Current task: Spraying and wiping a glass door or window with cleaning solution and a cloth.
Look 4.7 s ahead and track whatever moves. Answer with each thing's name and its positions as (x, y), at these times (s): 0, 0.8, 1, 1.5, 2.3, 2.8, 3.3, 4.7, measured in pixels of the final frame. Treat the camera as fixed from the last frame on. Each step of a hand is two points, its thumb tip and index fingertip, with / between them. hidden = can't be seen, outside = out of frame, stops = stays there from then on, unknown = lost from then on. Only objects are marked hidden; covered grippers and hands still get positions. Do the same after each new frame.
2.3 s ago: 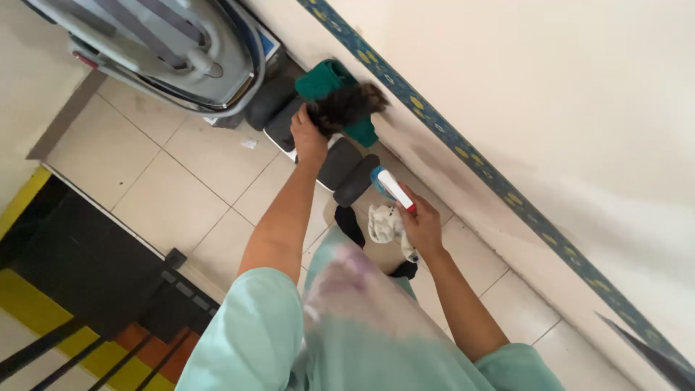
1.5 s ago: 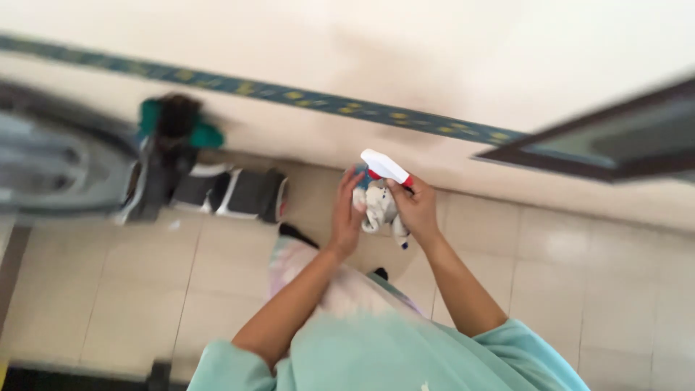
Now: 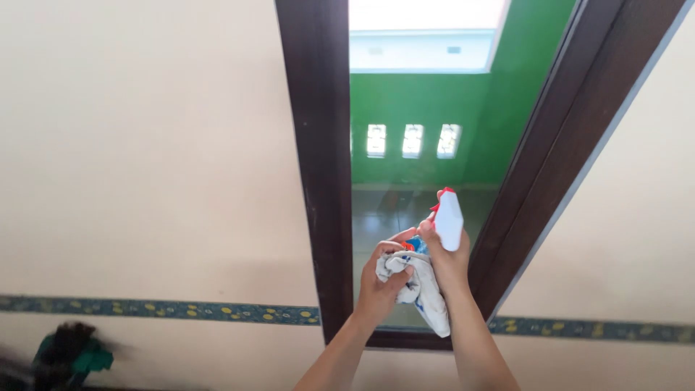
spray bottle of blue cleaner: (437, 230) (526, 191) (524, 168) (533, 183) (490, 309) (507, 345) (498, 350) (419, 270)
white cloth with blue print: (418, 285) (409, 220) (406, 219) (393, 227) (379, 278) (400, 303) (428, 288) (463, 227)
left hand: (414, 269)/(407, 254) (382, 203)/(376, 191) (381, 202)/(374, 190) (368, 210)/(361, 200) (362, 263)/(353, 258) (384, 293)/(373, 294) (403, 298)/(407, 292) (431, 278)/(422, 244)
right hand: (424, 224)/(436, 201) (559, 163)/(554, 129) (558, 133)/(566, 96) (579, 159)/(576, 133) (495, 280)/(495, 276) (486, 311)/(488, 303) (479, 336)/(471, 324) (486, 223)/(477, 209)

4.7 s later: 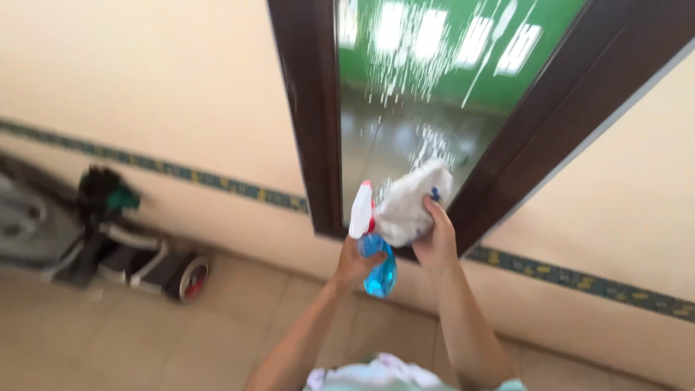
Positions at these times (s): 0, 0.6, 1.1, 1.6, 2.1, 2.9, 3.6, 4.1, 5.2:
spray bottle of blue cleaner: (372, 248) (384, 170) (383, 63) (381, 48) (367, 59) (373, 85) (373, 103) (376, 104) (355, 154)
white cloth with blue print: (410, 203) outside outside outside outside outside outside outside outside
left hand: (384, 255)/(377, 222) (378, 138)/(384, 127) (362, 14)/outside outside (354, 10)/(368, 3) (362, 38)/(370, 19) (364, 60)/(370, 53) (363, 62)/(369, 55) (352, 126)/(360, 118)
right hand: (431, 198)/(426, 186) (442, 22)/outside outside outside outside outside outside outside outside

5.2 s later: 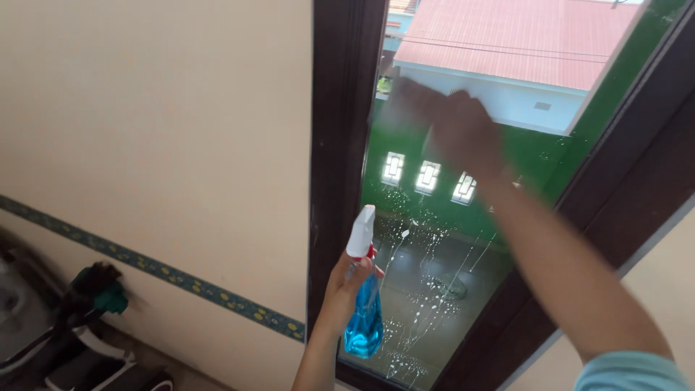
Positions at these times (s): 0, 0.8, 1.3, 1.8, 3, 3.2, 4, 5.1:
spray bottle of blue cleaner: (365, 288) (372, 295) (396, 281) (400, 291) (373, 279) (372, 285) (361, 306) (378, 320)
white cloth with blue print: (404, 106) (479, 88) (445, 215) (610, 48) hidden hidden (582, 76) (456, 204)
left hand: (367, 259)/(374, 248) (372, 267)/(381, 260) (395, 253)/(404, 247) (398, 265)/(404, 253) (371, 255)/(380, 253) (372, 259)/(380, 253) (362, 279)/(371, 266) (378, 299)/(382, 287)
right hand: (439, 121)/(406, 85) (492, 106)/(481, 77) (461, 226)/(439, 215) (579, 96)/(632, 41) unknown

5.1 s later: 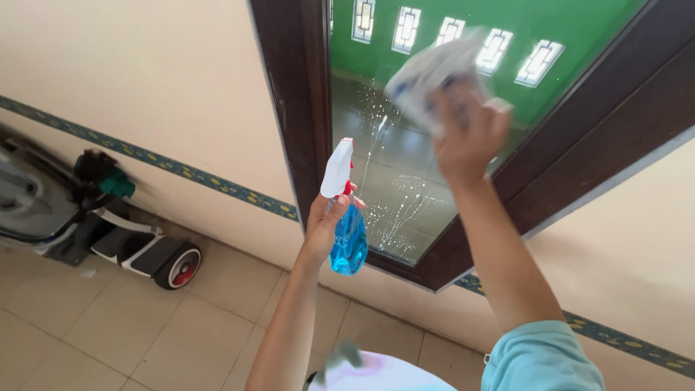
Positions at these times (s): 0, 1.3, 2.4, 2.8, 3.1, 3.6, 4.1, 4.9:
spray bottle of blue cleaner: (345, 217) (323, 226) (321, 231) (321, 233) (333, 229) (349, 228) (363, 229) (358, 231)
white cloth with blue print: (437, 78) (388, 79) (369, 101) (356, 173) (415, 105) (394, 185) (485, 95) (477, 66)
left hand: (343, 197)/(352, 183) (320, 204)/(327, 193) (322, 206)/(327, 198) (325, 210)/(327, 201) (338, 207)/(342, 199) (355, 207)/(358, 198) (367, 209)/(371, 200) (360, 211)/(363, 202)
right hand: (442, 111)/(438, 90) (408, 101)/(390, 83) (375, 121)/(361, 114) (361, 176)/(352, 169) (418, 117)/(411, 111) (401, 199)/(389, 190) (480, 126)/(477, 102) (453, 95)/(456, 62)

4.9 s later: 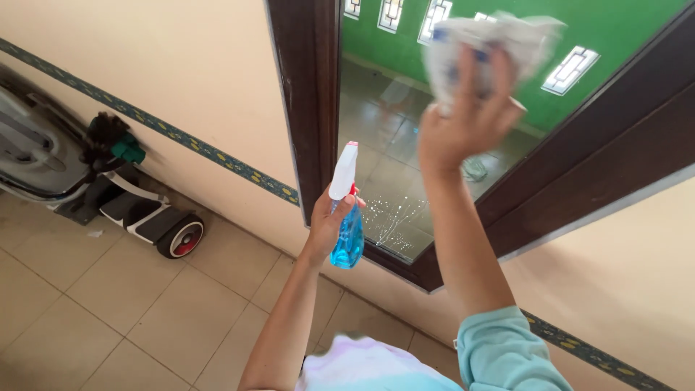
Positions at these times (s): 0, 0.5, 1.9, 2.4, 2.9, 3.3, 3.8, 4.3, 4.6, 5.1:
spray bottle of blue cleaner: (347, 215) (339, 219) (327, 246) (333, 252) (339, 269) (322, 283) stops
white cloth with blue print: (486, 56) (388, 176) (435, 201) (383, 198) (404, 205) (363, 228) (366, 219) (374, 232) (416, 239) (357, 227)
left hand: (352, 196)/(356, 186) (342, 201)/(345, 191) (336, 238)/(335, 227) (341, 241)/(339, 234) (348, 259)/(345, 252) (330, 272)/(327, 266) (332, 270)/(328, 264) (339, 274)/(333, 272) (338, 278)/(332, 274) (342, 273)/(336, 270)
right hand: (458, 85)/(464, 49) (379, 192)/(371, 180) (418, 210)/(426, 197) (378, 210)/(370, 206) (395, 216)/(386, 210) (359, 242)/(352, 235) (354, 232)/(349, 225) (374, 248)/(367, 244) (407, 248)/(399, 243) (356, 241)/(345, 233)

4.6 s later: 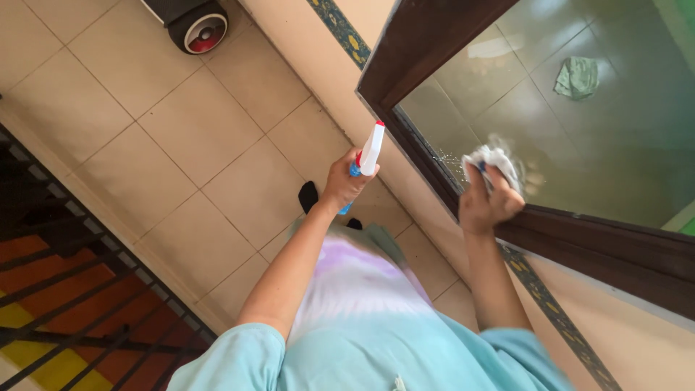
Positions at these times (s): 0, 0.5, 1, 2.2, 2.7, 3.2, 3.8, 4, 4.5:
spray bottle of blue cleaner: (358, 169) (364, 168) (375, 159) (363, 155) (358, 155) (367, 157) (379, 158) (378, 160) (388, 164)
white cloth with blue print: (491, 167) (418, 120) (452, 145) (403, 110) (419, 134) (430, 132) (421, 117) (405, 108) (452, 155)
left hand: (377, 169)/(370, 161) (384, 166)/(377, 159) (395, 157)/(386, 154) (383, 156)/(373, 153) (378, 153)/(369, 151) (388, 156)/(377, 154) (400, 158)/(388, 154) (398, 160)/(387, 155) (411, 162)/(399, 158)
right hand: (473, 172)/(468, 163) (408, 136)/(401, 122) (433, 150)/(435, 143) (399, 130)/(390, 111) (416, 148)/(405, 130) (426, 152)/(415, 132) (408, 129)/(403, 111) (397, 121)/(393, 101) (444, 166)/(438, 154)

